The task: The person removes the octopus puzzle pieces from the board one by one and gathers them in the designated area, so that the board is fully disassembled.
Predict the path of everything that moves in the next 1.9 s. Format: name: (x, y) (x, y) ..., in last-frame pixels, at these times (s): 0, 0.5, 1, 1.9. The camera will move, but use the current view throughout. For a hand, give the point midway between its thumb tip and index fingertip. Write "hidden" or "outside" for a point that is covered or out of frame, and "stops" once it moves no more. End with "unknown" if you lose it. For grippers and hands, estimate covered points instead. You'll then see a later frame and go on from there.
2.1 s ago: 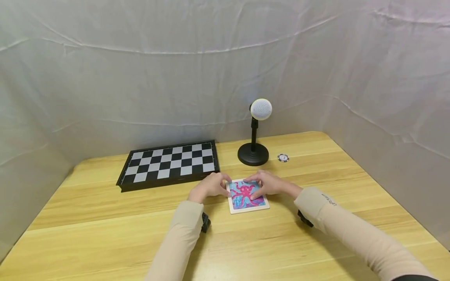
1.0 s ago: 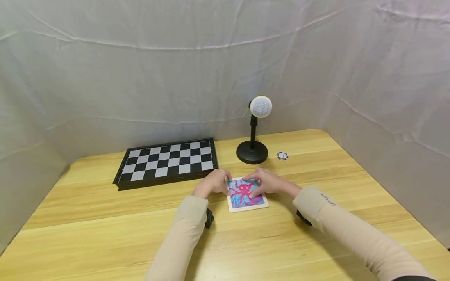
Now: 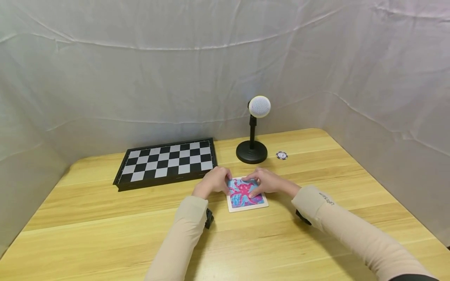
light blue and pink corner puzzle piece: (233, 184) (234, 183) (233, 183) (220, 181)
left hand: (232, 187) (233, 182) (233, 179) (221, 175)

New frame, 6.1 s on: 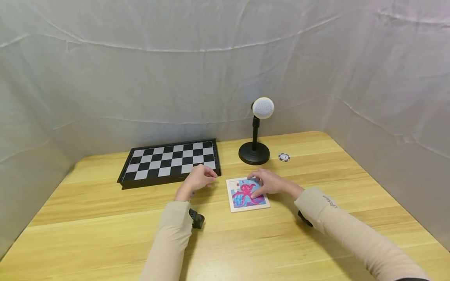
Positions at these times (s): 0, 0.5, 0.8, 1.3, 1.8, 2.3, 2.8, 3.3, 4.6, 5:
blue puzzle piece with pink octopus head: (245, 183) (245, 183) (245, 183) (245, 183) (245, 183) (245, 183) (245, 182) (244, 181) (241, 180) (233, 180)
left hand: (218, 178) (231, 179) (238, 179) (241, 183) (241, 185) (242, 186) (242, 185) (242, 183) (238, 178) (230, 177)

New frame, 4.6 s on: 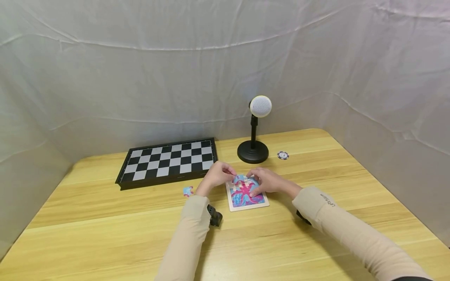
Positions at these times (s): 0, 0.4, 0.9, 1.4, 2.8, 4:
blue puzzle piece with pink octopus head: (240, 179) (232, 179) (220, 180) (208, 182) (203, 187) (203, 189)
left hand: (236, 177) (229, 176) (217, 178) (205, 180) (200, 182) (220, 178)

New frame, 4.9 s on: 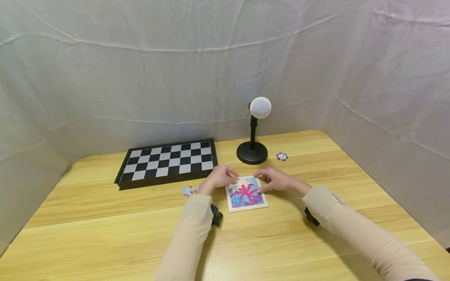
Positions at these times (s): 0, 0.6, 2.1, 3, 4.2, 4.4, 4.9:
light blue and pink corner puzzle piece: (252, 182) (252, 182) (252, 182) (252, 180) (251, 179) (246, 178) (233, 178)
left hand: (239, 179) (246, 181) (248, 184) (250, 177) (250, 175) (245, 174) (233, 174)

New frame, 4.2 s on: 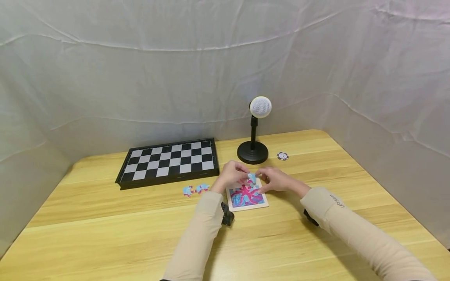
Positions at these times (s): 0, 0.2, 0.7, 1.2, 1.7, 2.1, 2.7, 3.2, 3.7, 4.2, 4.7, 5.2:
light blue and pink corner puzzle piece: (252, 179) (247, 178) (234, 177) (223, 179) (218, 183) (217, 184) (217, 185) (217, 185) hidden hidden hidden hidden
left hand: (250, 174) (245, 174) (233, 174) (222, 175) (216, 179) (214, 180) (216, 178) (224, 179) (232, 185) (236, 191) stops

